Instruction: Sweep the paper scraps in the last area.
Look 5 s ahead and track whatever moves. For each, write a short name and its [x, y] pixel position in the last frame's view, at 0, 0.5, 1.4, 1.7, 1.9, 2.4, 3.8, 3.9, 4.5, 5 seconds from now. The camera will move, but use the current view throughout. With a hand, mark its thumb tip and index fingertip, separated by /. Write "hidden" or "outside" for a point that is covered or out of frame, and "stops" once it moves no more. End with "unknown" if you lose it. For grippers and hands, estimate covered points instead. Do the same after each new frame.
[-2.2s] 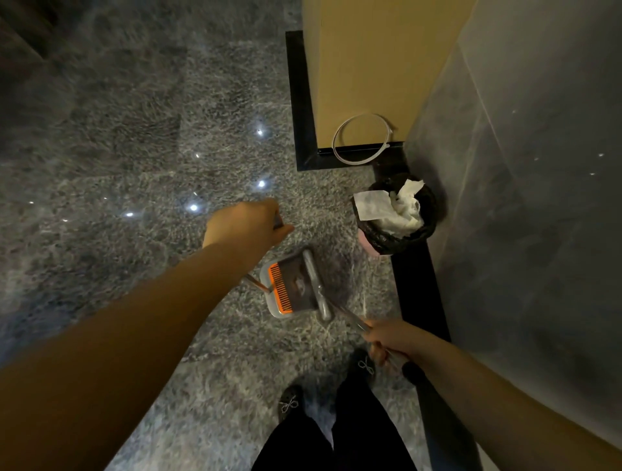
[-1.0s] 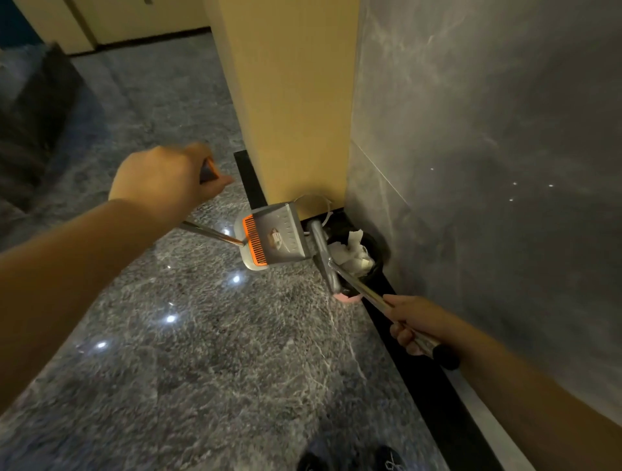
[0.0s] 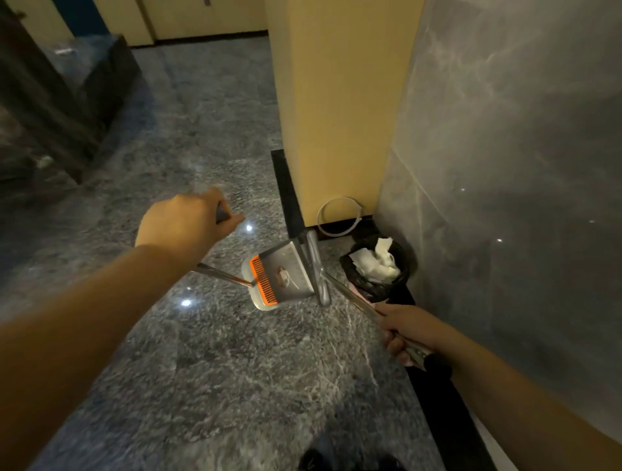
gray dustpan with orange comb: [279, 276] [221, 344] outside hidden hidden hidden hidden hidden hidden hidden
gray broom with metal handle: [322, 272] [255, 310] outside outside hidden hidden hidden hidden hidden hidden
left hand: [240, 215]/[213, 218] [172, 318]/[143, 318] unknown
right hand: [378, 322]/[369, 306] [319, 327]/[309, 315] outside outside outside unknown

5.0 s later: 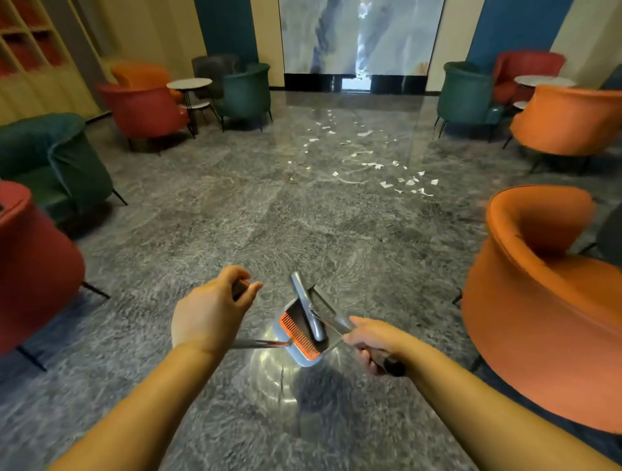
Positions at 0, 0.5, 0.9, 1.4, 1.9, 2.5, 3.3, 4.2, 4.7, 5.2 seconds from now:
gray dustpan with orange comb: [309, 329] [272, 211] [276, 172] [287, 126] [286, 108] [320, 98] [356, 97] [389, 104] stops
gray broom with metal handle: [312, 309] [282, 216] [284, 181] [292, 141] [291, 121] [323, 110] [369, 108] [420, 121] [419, 122] [402, 117]
square white paper scrap: hidden hidden [410, 183] [410, 183] [410, 183] [410, 183] [410, 183] [410, 183] [410, 183] [401, 103]
left hand: [258, 284]/[243, 281] [241, 194]/[232, 191] [256, 160]/[251, 158] [268, 121]/[263, 120] [272, 101]/[269, 101] [308, 91]/[306, 90] [353, 91]/[352, 90] [392, 97]/[391, 95] [393, 95]/[392, 94] [386, 97]/[386, 94]
right hand: [345, 339]/[348, 316] [305, 247]/[305, 236] [298, 208]/[299, 201] [303, 161]/[307, 159] [299, 140]/[297, 137] [330, 121]/[330, 123] [366, 118]/[366, 118] [417, 127]/[416, 125] [417, 127]/[415, 125] [400, 121]/[399, 123]

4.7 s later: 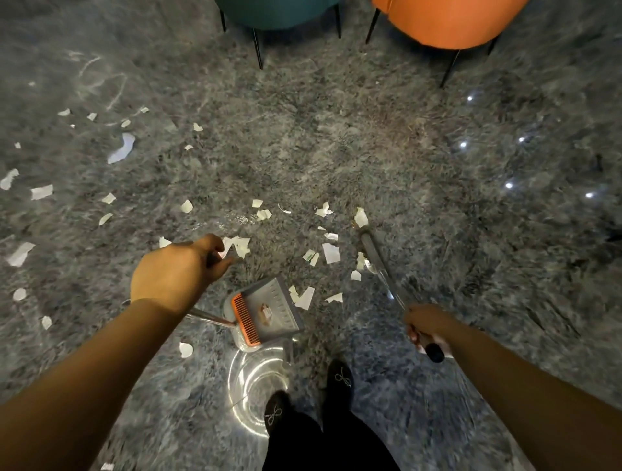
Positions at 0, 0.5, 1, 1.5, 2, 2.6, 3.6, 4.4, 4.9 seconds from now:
gray dustpan with orange comb: [262, 314] [240, 319] [210, 338] [203, 350] [187, 349] [164, 369] [178, 276] [255, 226] [309, 172]
gray broom with metal handle: [381, 272] [316, 287] [247, 329] [277, 317] [257, 320] [218, 337] [233, 272] [305, 211] [393, 152]
square white paper scrap: [330, 253] [287, 268] [233, 294] [235, 304] [212, 309] [166, 333] hidden hidden hidden
notched white paper scrap: [303, 297] [303, 297] [303, 297] [303, 297] [291, 306] [265, 321] hidden hidden hidden
left hand: [231, 261]/[215, 248] [203, 275]/[186, 263] [197, 287]/[182, 274] [172, 304]/[156, 293] [152, 305]/[136, 295] [127, 317]/[113, 306] [136, 224]/[119, 222] [225, 181]/[212, 173] [282, 125]/[269, 120]
right hand: [411, 325]/[404, 323] [351, 353]/[341, 340] [294, 379]/[287, 368] [321, 374]/[315, 362] [298, 368]/[286, 362] [277, 380]/[277, 359] [279, 288]/[275, 289] [347, 256]/[342, 255] [424, 199]/[417, 195]

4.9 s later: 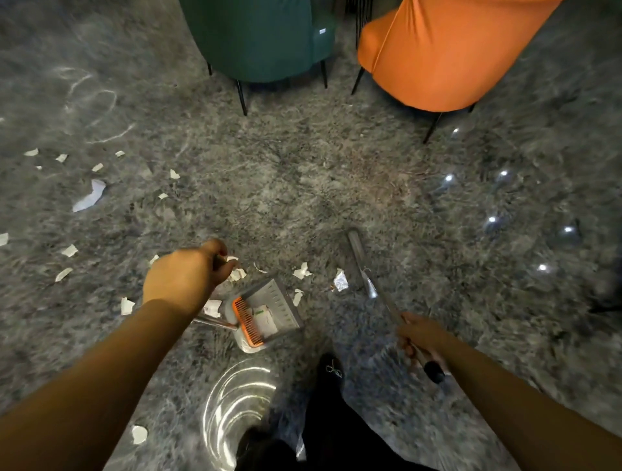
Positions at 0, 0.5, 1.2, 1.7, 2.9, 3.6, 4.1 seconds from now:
gray dustpan with orange comb: [263, 315] [288, 288] [257, 299] [240, 317] [179, 317] [170, 321] [130, 379]
gray broom with metal handle: [364, 269] [364, 261] [320, 279] [258, 315] [257, 245] [217, 314] [181, 346]
stained white paper scrap: [340, 281] [340, 281] [321, 291] hidden hidden hidden hidden
small folded paper scrap: [297, 297] [297, 297] [297, 297] [287, 306] hidden hidden hidden
left hand: [234, 262]/[220, 252] [251, 244]/[236, 235] [225, 260]/[209, 253] [219, 262]/[203, 254] [120, 285]/[101, 288] [118, 284]/[97, 290] [52, 358]/[28, 364]
right hand: [397, 332]/[389, 323] [404, 313]/[391, 310] [359, 330]/[352, 336] [317, 367]/[308, 367] [302, 266]/[300, 269] [276, 317]/[273, 322] [256, 344]/[250, 340]

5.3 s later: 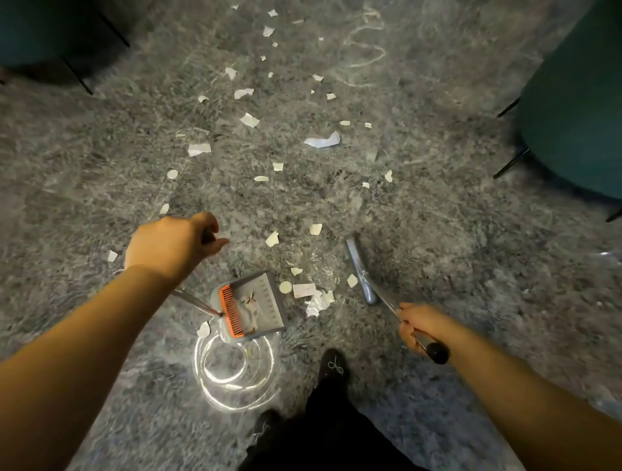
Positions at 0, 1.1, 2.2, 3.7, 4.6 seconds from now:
gray dustpan with orange comb: [249, 307] [183, 323] [178, 331] [74, 340] [65, 321]
gray broom with metal handle: [363, 273] [204, 329] [261, 312] [195, 279] [125, 328]
small cream paper scrap: [352, 281] [352, 281] [292, 300] hidden hidden
left hand: [225, 240]/[209, 230] [171, 263]/[155, 255] [142, 274]/[124, 265] [10, 283]/outside [10, 276]/outside
right hand: [398, 314]/[392, 315] [251, 375]/[245, 360] [289, 357]/[282, 349] [241, 306]/[237, 295] [189, 313]/[188, 311]

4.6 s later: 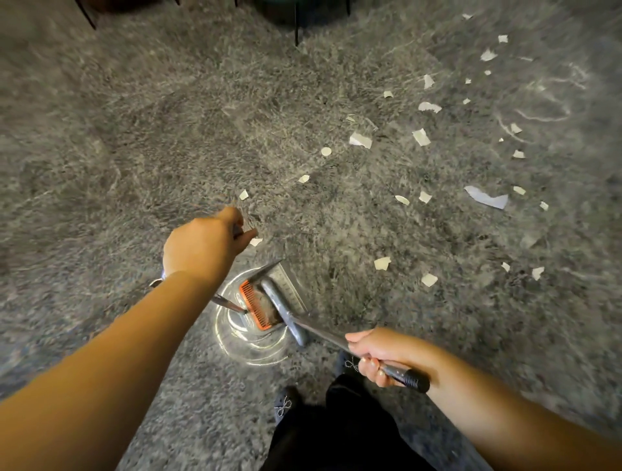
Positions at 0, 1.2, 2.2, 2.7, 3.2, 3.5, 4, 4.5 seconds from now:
gray dustpan with orange comb: [269, 296] [147, 402] [113, 417] [33, 407] [42, 311] [63, 251] [47, 236] [15, 239]
gray broom with metal handle: [288, 315] [256, 338] [181, 358] [179, 301] [183, 240] [184, 216] [143, 236] [84, 246]
left hand: [253, 232]/[231, 226] [89, 346]/[64, 339] [28, 375]/[2, 377] outside outside [6, 215]/outside [12, 177]/outside outside
right hand: [353, 345]/[343, 334] [307, 367]/[304, 352] [244, 382]/[244, 365] [228, 322]/[235, 306] [221, 255]/[228, 249] [216, 229]/[225, 224] [169, 261]/[178, 254] [121, 277]/[129, 269]

